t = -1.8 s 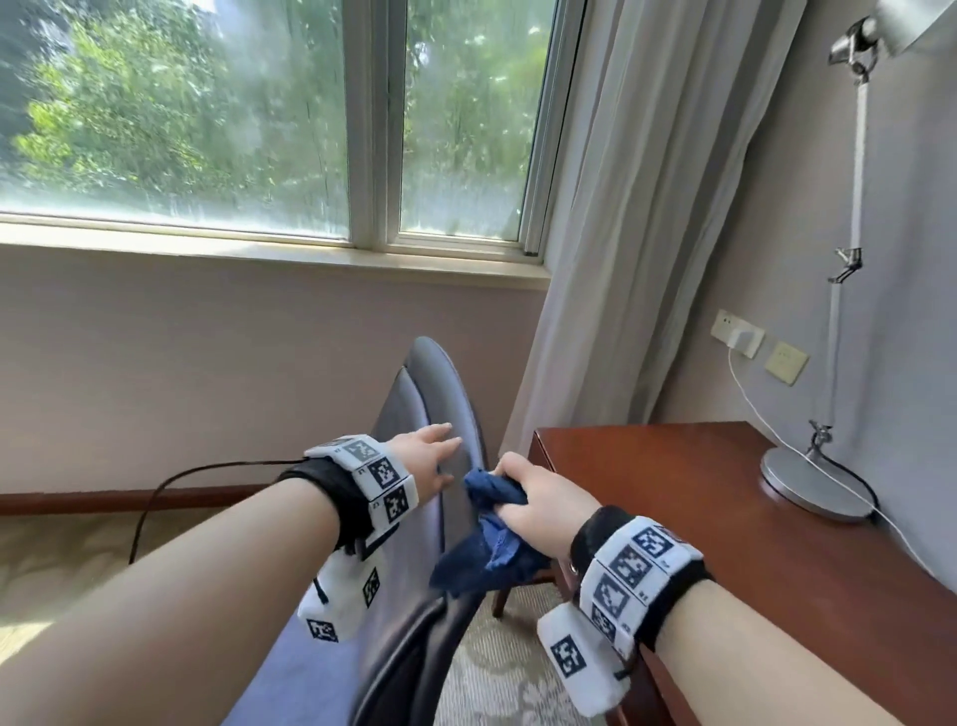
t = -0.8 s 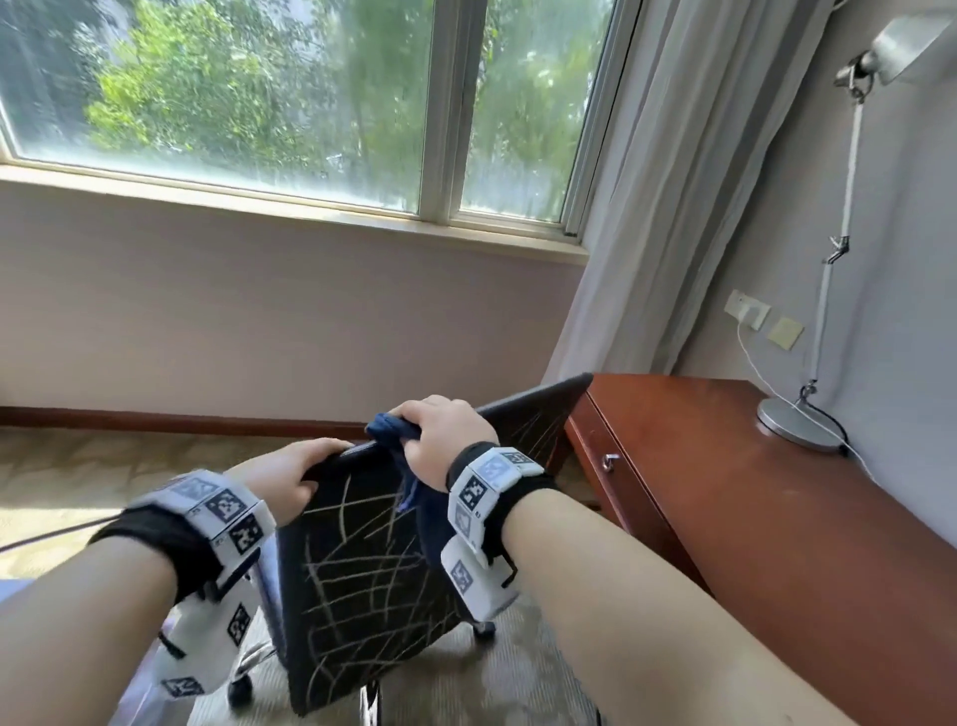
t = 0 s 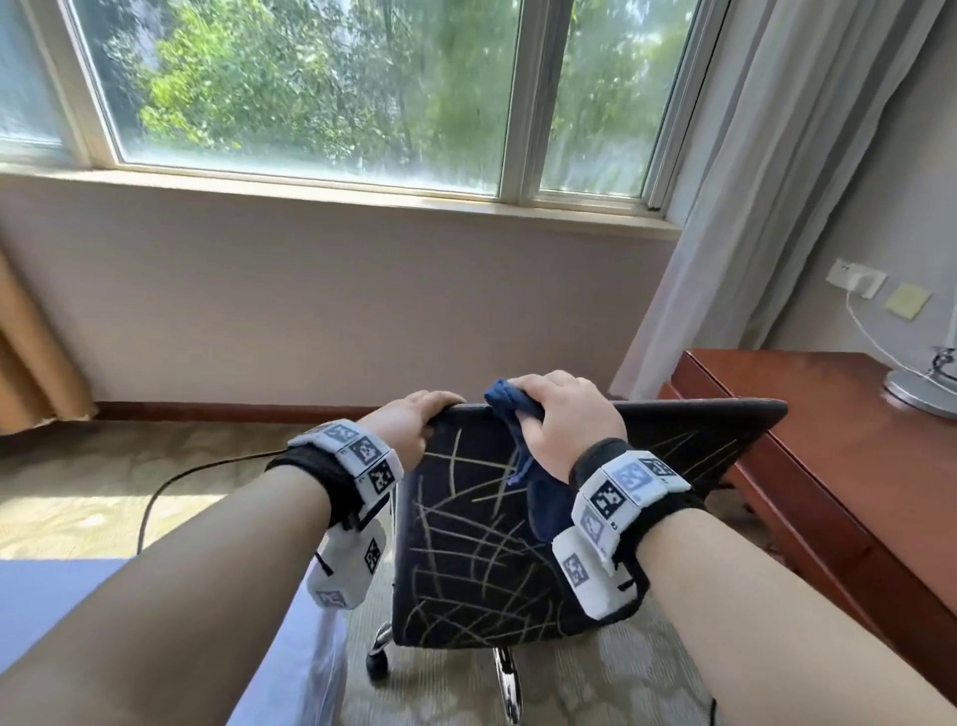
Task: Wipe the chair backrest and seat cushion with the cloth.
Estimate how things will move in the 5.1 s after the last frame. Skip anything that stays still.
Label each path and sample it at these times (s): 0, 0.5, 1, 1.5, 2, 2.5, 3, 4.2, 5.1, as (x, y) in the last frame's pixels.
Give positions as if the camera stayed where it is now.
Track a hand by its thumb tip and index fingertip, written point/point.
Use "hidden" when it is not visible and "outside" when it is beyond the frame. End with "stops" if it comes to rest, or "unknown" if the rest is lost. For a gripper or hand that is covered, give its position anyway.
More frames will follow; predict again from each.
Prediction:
dark blue cloth: (526, 449) (531, 445) (476, 430) (436, 429) (529, 438) (547, 426) (582, 435) (593, 468) (622, 454)
black swivel office chair: (531, 531) (520, 569) (533, 553) (526, 561) (525, 578) (537, 555) (546, 547) (545, 534) (528, 537)
left hand: (425, 426)/(462, 399) (434, 494)/(419, 430) (430, 483)/(409, 455) (432, 489)/(415, 457) (449, 436)/(454, 381) (471, 438)/(479, 391) (495, 440)/(523, 399) (514, 456)/(541, 421) (515, 463)/(518, 411)
right hand: (522, 407)/(503, 380) (527, 413)/(522, 379) (479, 454)/(462, 436) (462, 466)/(418, 442) (547, 448)/(526, 432) (550, 437)/(543, 426) (589, 448)/(586, 424) (596, 487)/(589, 468) (603, 459)/(614, 458)

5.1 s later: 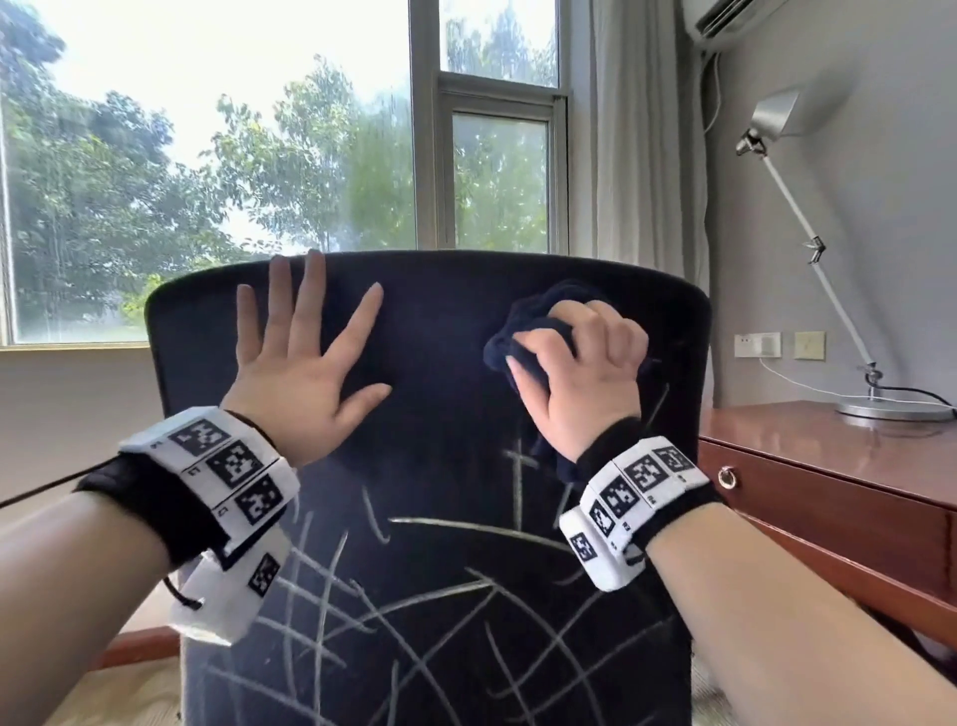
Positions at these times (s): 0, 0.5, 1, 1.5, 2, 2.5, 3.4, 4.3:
dark blue cloth: (538, 329) (558, 312) (594, 311) (636, 320) (623, 378) (619, 473) (591, 409) (612, 621)
black swivel office chair: (437, 524) (436, 526) (439, 520) (430, 533) (428, 522) (419, 533) (412, 534) (443, 538)
left hand: (392, 382)/(375, 278) (433, 400)/(441, 305) (423, 397)/(423, 302) (428, 423)/(411, 300) (449, 444)/(465, 332) (461, 436)/(465, 336) (450, 439)/(447, 343) (475, 510)/(454, 397)
right hand: (517, 352)/(530, 339) (556, 322)/(566, 297) (593, 322)/(605, 300) (635, 340)/(646, 315) (629, 384)/(634, 357) (628, 497)/(624, 464) (592, 433)/(598, 409) (623, 654)/(616, 627)

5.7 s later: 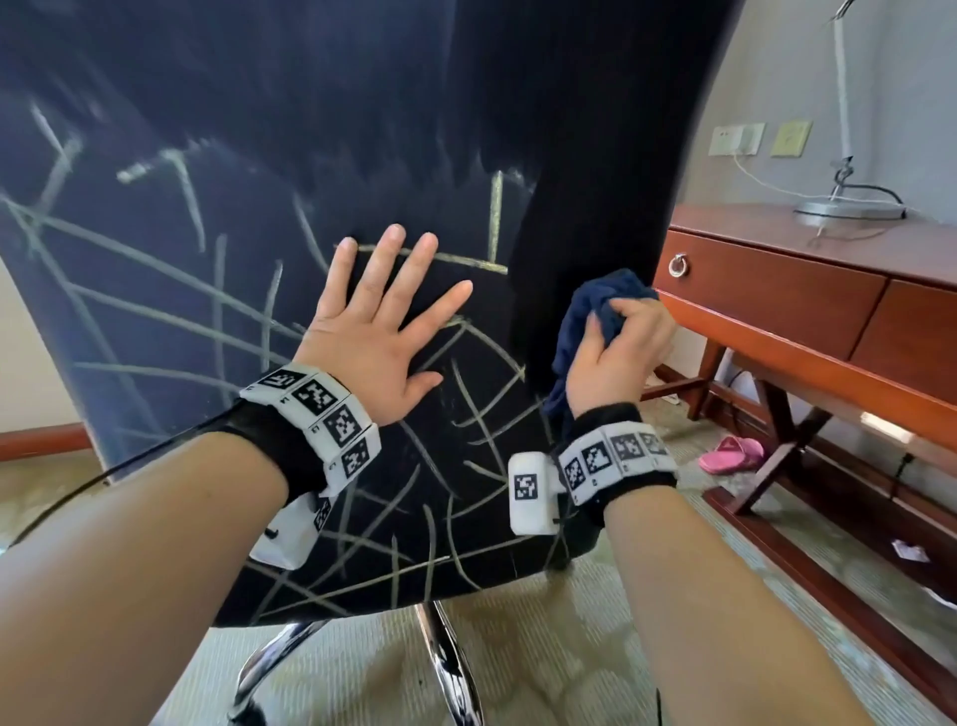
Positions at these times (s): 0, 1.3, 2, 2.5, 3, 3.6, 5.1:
dark blue cloth: (589, 320) (513, 328) (510, 264) (436, 281) (413, 335) (394, 352) (297, 353)
black swivel office chair: (381, 277) (385, 277) (369, 272) (364, 269) (363, 262) (371, 258) (359, 267)
left hand: (452, 366)/(462, 270) (459, 368)/(470, 267) (416, 363)/(423, 207) (300, 354)/(235, 175) (302, 366)/(219, 161) (326, 360)/(215, 174) (270, 277)/(277, 291)
right hand: (597, 324)/(608, 314) (522, 351)/(516, 328) (521, 267)/(519, 234) (451, 309)/(439, 276) (423, 383)/(396, 359) (400, 395)/(377, 375) (282, 331)/(303, 248)

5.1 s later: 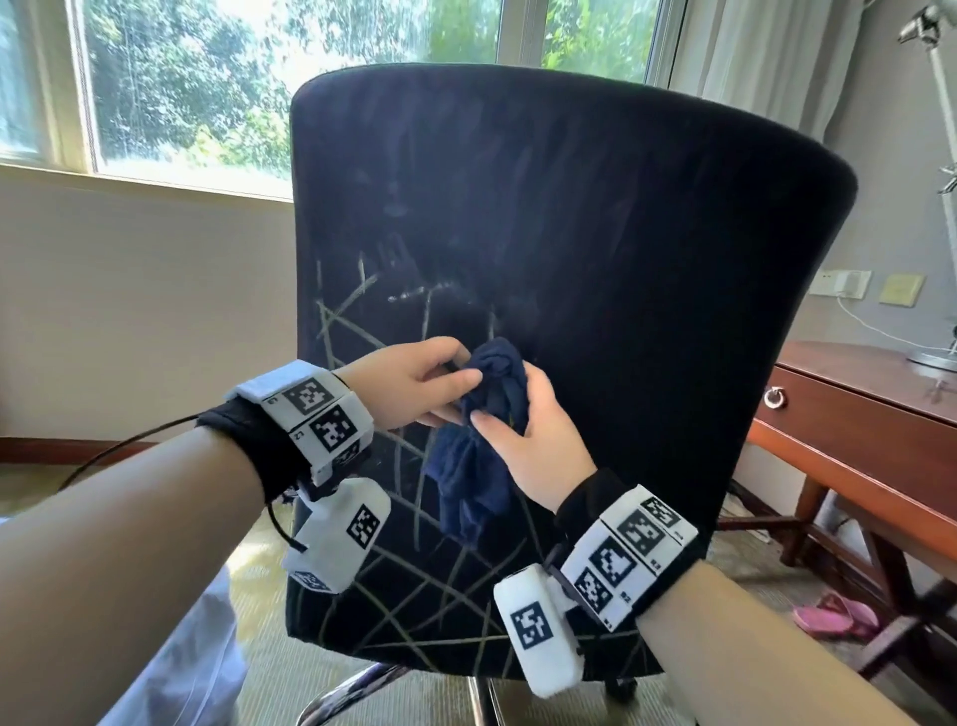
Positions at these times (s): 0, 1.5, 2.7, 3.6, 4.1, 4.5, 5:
dark blue cloth: (481, 427) (633, 322) (578, 284) (482, 372) (480, 319) (431, 356) (429, 511)
black swivel office chair: (531, 374) (583, 384) (571, 384) (560, 373) (576, 370) (572, 359) (538, 376)
left hand: (479, 375)/(480, 384) (456, 417)/(490, 331) (420, 403)/(409, 280) (430, 411)/(384, 306) (395, 488)/(397, 362) (381, 498)/(382, 390) (364, 542)/(363, 433)
right hand: (474, 410)/(494, 356) (624, 355)/(652, 305) (570, 317)/(582, 251) (422, 425)/(419, 369) (427, 364)/(413, 306) (436, 390)/(407, 345) (440, 540)/(391, 521)

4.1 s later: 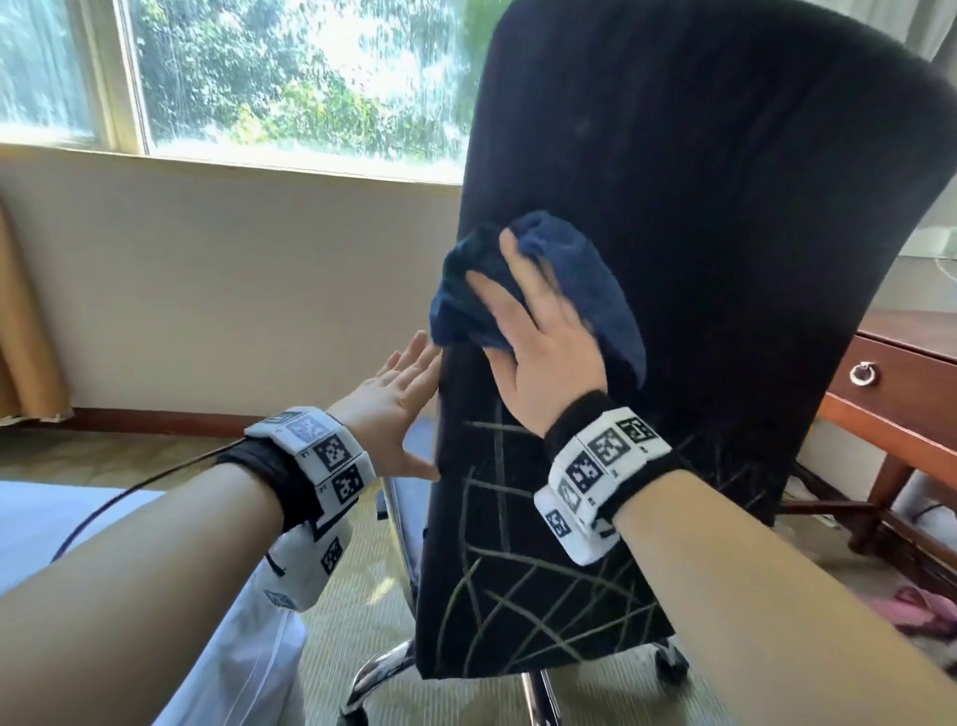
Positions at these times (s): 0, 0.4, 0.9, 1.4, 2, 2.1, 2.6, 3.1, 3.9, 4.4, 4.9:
dark blue cloth: (546, 287) (493, 330) (487, 494) (481, 359) (508, 434) (551, 375) (602, 384) (562, 476) (626, 405) (604, 470) (620, 536)
black swivel office chair: (650, 344) (644, 332) (605, 352) (612, 342) (624, 347) (624, 350) (612, 365) (593, 368) (589, 368) (589, 371) (588, 380)
left hand: (450, 470)/(452, 336) (437, 479)/(435, 366) (420, 524)/(418, 412) (423, 496)/(427, 402) (423, 468)/(420, 377) (423, 452)/(430, 355) (493, 446)/(506, 380) (480, 455)/(467, 367) (507, 460)/(507, 378) (509, 458)/(483, 370) (577, 442)/(568, 370)
right hand: (486, 339)/(471, 275) (497, 367)/(466, 318) (498, 524)/(448, 503) (503, 393)/(464, 364) (525, 448)/(499, 451) (565, 404)/(539, 395) (613, 412)/(594, 397) (590, 490)/(556, 489) (641, 434)/(618, 420) (609, 483)/(603, 468) (637, 552)/(612, 549)

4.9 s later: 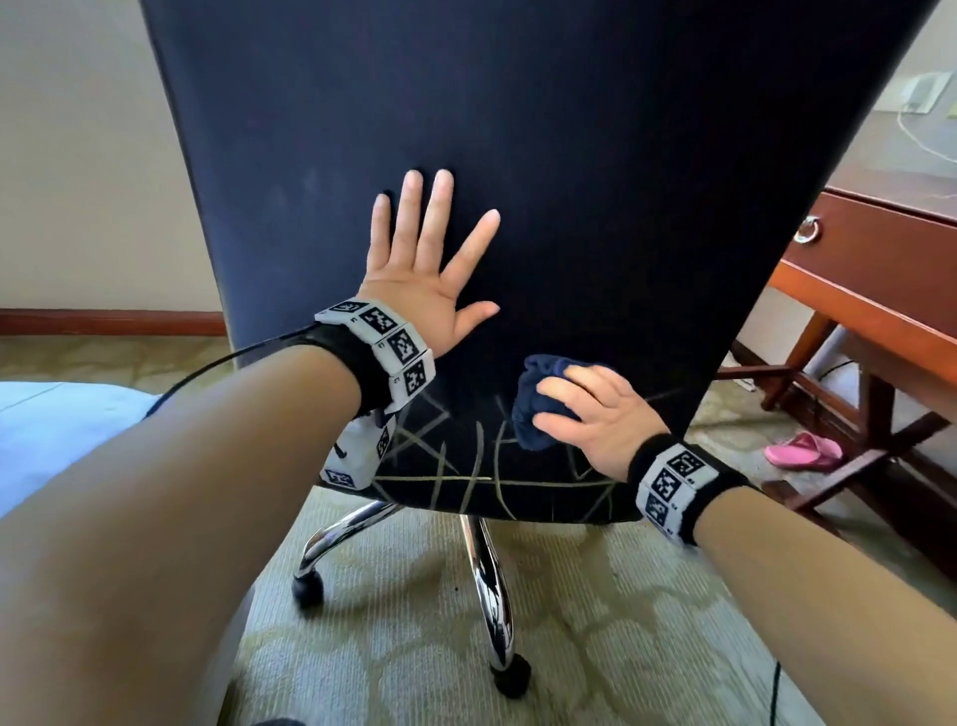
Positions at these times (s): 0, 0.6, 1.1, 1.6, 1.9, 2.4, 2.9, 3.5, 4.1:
dark blue cloth: (544, 395) (539, 455) (537, 428) (598, 374) (571, 461) (548, 428) (546, 506) (624, 470) (651, 524)
black swivel office chair: (508, 217) (512, 225) (505, 241) (498, 246) (491, 256) (469, 264) (472, 292) (487, 303) (526, 291)
left hand: (497, 295)/(482, 203) (482, 292)/(464, 199) (450, 295)/(433, 198) (450, 295)/(428, 208) (444, 296)/(419, 215) (461, 394)/(479, 327) (480, 406)/(494, 341) (503, 418)/(529, 346) (520, 439)/(574, 384)
right hand: (561, 410)/(535, 409) (552, 474)/(529, 470) (545, 452)/(528, 452) (610, 403)/(592, 397) (582, 478)/(562, 482) (558, 444)/(540, 450) (551, 520)/(532, 525) (628, 498)/(625, 472) (668, 508)/(690, 513)

